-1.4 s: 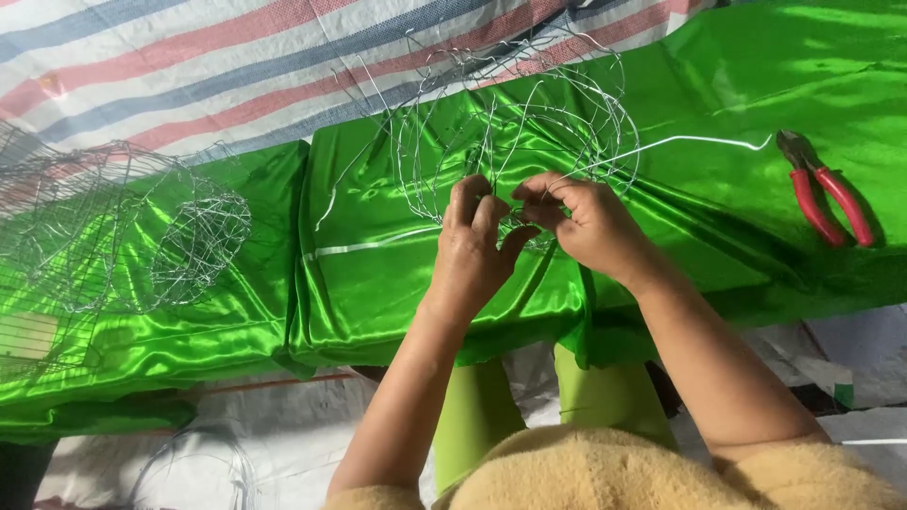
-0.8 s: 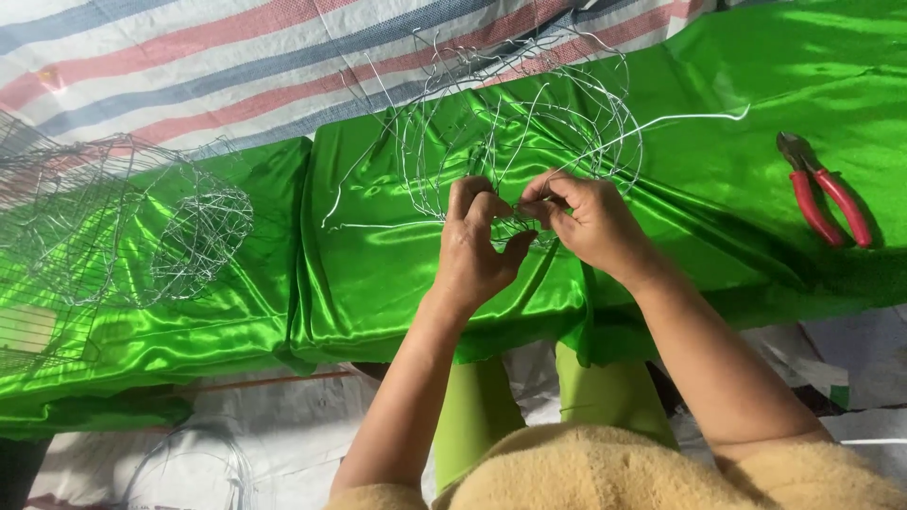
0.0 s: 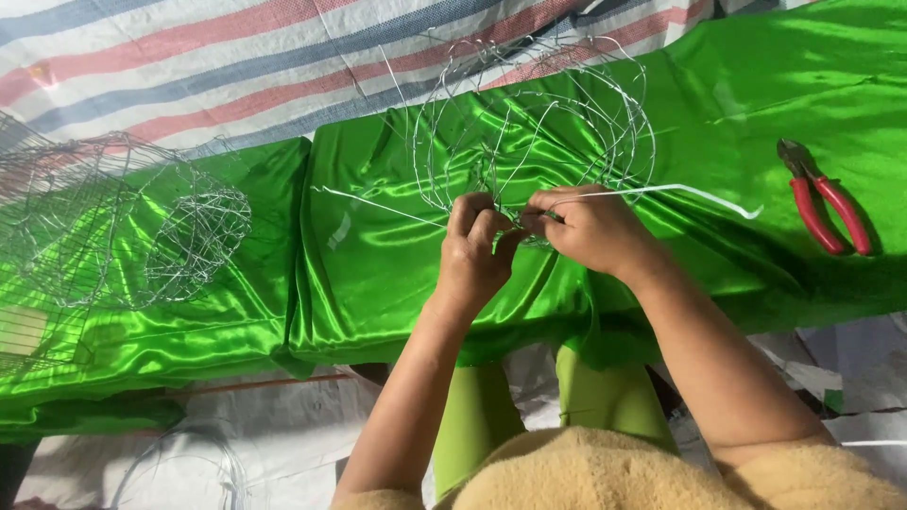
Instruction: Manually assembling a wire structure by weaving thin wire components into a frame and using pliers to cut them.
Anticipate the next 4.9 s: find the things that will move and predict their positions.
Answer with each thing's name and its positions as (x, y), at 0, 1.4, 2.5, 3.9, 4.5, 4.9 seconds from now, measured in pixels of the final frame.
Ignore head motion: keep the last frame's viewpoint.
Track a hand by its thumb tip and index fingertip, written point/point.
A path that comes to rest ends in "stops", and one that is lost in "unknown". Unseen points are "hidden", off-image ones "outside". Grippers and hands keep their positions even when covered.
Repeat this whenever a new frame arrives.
round wire frame with long protruding strands: (531, 144) (519, 169) (524, 164) (525, 160) (528, 161) (529, 167)
left hand: (522, 226)/(505, 230) (507, 235)/(510, 227) (511, 230)/(509, 238) (510, 222)/(508, 225) (503, 239)/(518, 231) (508, 242)/(520, 232)
right hand: (536, 216)/(527, 211) (517, 235)/(523, 238) (522, 235)/(524, 237) (510, 237)/(529, 207) (524, 233)/(514, 228) (517, 229)/(519, 231)

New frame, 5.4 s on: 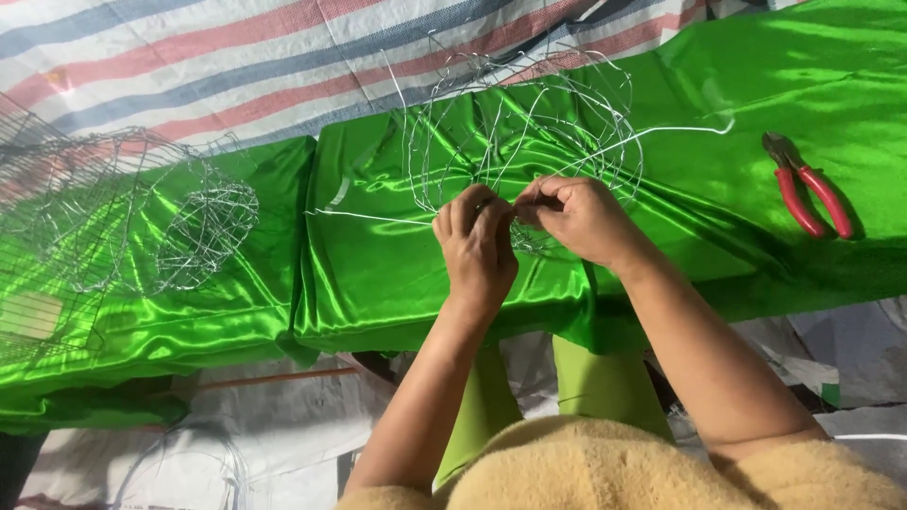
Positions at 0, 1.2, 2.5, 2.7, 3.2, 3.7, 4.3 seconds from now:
round wire frame with long protruding strands: (522, 150) (530, 145) (534, 142) (534, 137) (549, 138) (551, 126) (513, 150)
left hand: (506, 210)/(509, 212) (506, 206)/(501, 208) (530, 215)/(519, 216) (534, 210)/(520, 208) (467, 233)/(457, 230) (358, 271)/(349, 252) (526, 214)/(496, 173)
right hand: (524, 211)/(518, 211) (516, 218)/(512, 213) (531, 217)/(538, 214) (532, 210)/(539, 206) (579, 174)/(577, 179) (595, 145)/(593, 148) (545, 176)/(545, 180)

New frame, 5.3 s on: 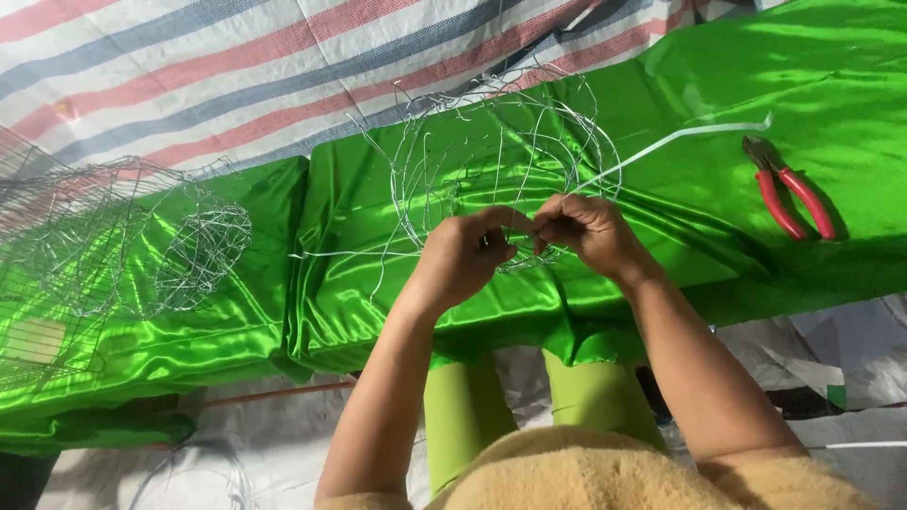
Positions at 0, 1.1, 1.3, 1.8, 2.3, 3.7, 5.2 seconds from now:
red-handled cutting pliers: (785, 187) (777, 174) (802, 154) (621, 307) (629, 265) (618, 230) (594, 219)
left hand: (510, 253)/(525, 227) (521, 230)/(524, 227) (521, 229)/(523, 225) (520, 236)/(525, 232) (522, 237)/(526, 236) (528, 226)/(531, 229) (519, 220)/(527, 226)
right hand: (532, 234)/(530, 230) (751, 183)/(786, 171) (787, 157)/(798, 176) (630, 350)/(601, 325) (673, 291)/(615, 250) (624, 264)/(625, 219) (597, 246)/(601, 197)

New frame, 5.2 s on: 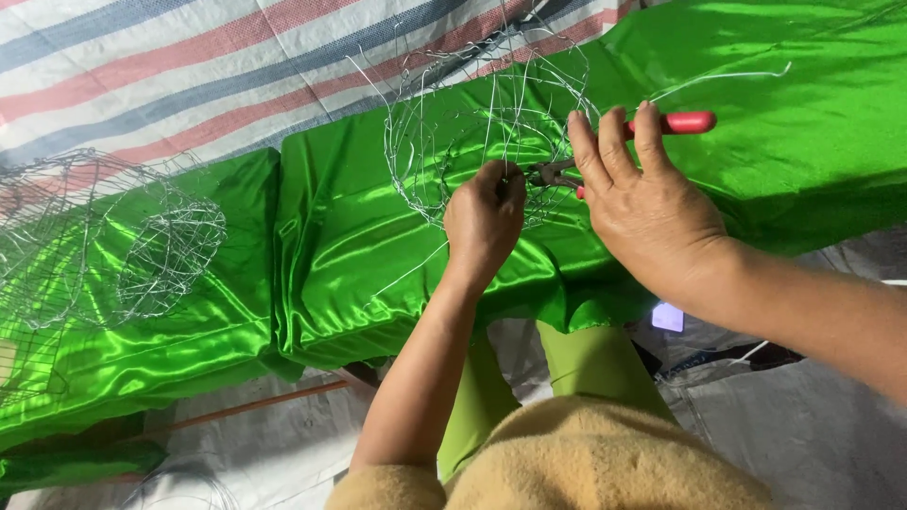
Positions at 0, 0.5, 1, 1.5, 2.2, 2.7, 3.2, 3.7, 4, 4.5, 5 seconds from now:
red-handled cutting pliers: (602, 156) (601, 158) (602, 151) (720, 145) (703, 149) (692, 152) stops
left hand: (514, 181)/(522, 187) (513, 178)/(519, 185) (512, 176)/(518, 183) (514, 172)/(519, 180) (518, 203)/(529, 185) (515, 195)/(527, 171) (507, 193)/(520, 170) (510, 182)/(515, 163) (499, 180)/(493, 134) (505, 179)/(511, 160) (507, 174)/(517, 142)
right hand: (595, 194)/(596, 147) (604, 178)/(615, 151) (613, 195)/(595, 148) (712, 190)/(717, 166) (652, 140)/(660, 134) (529, 164)/(521, 165) (529, 163)/(522, 166) (528, 162)/(527, 166) (528, 161)/(515, 169) (524, 173)/(517, 174) (525, 170)/(521, 178)

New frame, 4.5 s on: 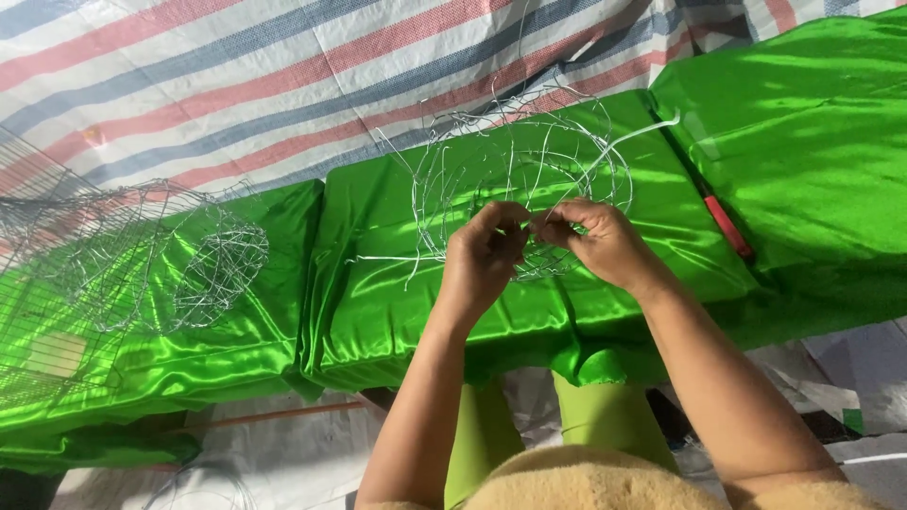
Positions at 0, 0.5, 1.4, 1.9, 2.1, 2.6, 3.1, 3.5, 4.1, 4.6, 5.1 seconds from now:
left hand: (522, 235)/(528, 219) (523, 233)/(533, 204) (425, 61)/(445, 47) (428, 28)/(383, 78) (447, 157)/(426, 176) (526, 249)/(531, 244) (524, 256)/(530, 243) (526, 251)/(525, 251) (533, 255)/(532, 251) (536, 249)/(530, 249) (531, 245)/(528, 251)
right hand: (541, 232)/(534, 233) (542, 230)/(537, 237) (540, 242)/(529, 244) (544, 229)/(531, 234) (540, 224)/(531, 232) (530, 233)/(529, 242) (536, 224)/(534, 231) (538, 226)/(533, 231) (537, 227)/(540, 233) (528, 230)/(530, 235) (555, 224)/(559, 224)

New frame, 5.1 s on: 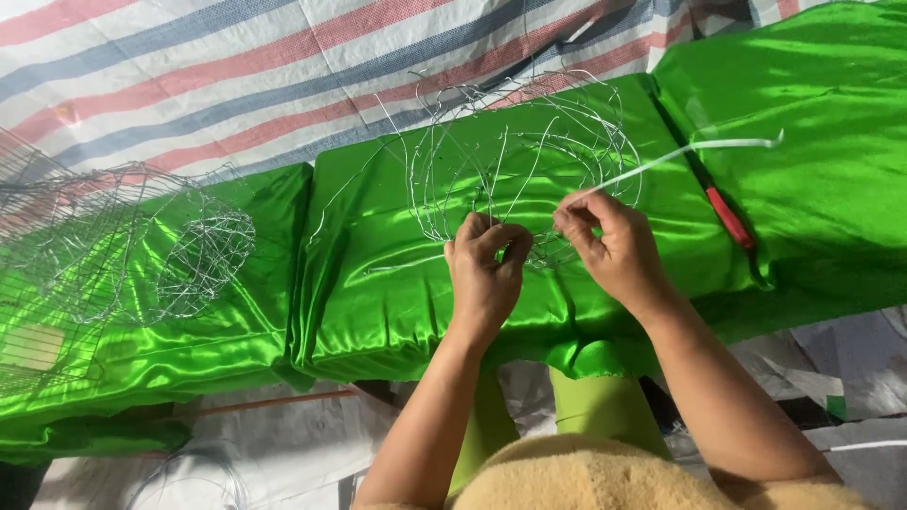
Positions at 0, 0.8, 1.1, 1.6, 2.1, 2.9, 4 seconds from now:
round wire frame with long protruding strands: (522, 170) (527, 167) (526, 164) (526, 166) (526, 164) (547, 170) (550, 168)
right hand: (555, 217)/(559, 217) (535, 240)/(533, 231) (542, 228)/(544, 231) (544, 230)/(548, 235) (559, 231)/(547, 233) (531, 209)/(538, 215) (546, 238)/(534, 243)

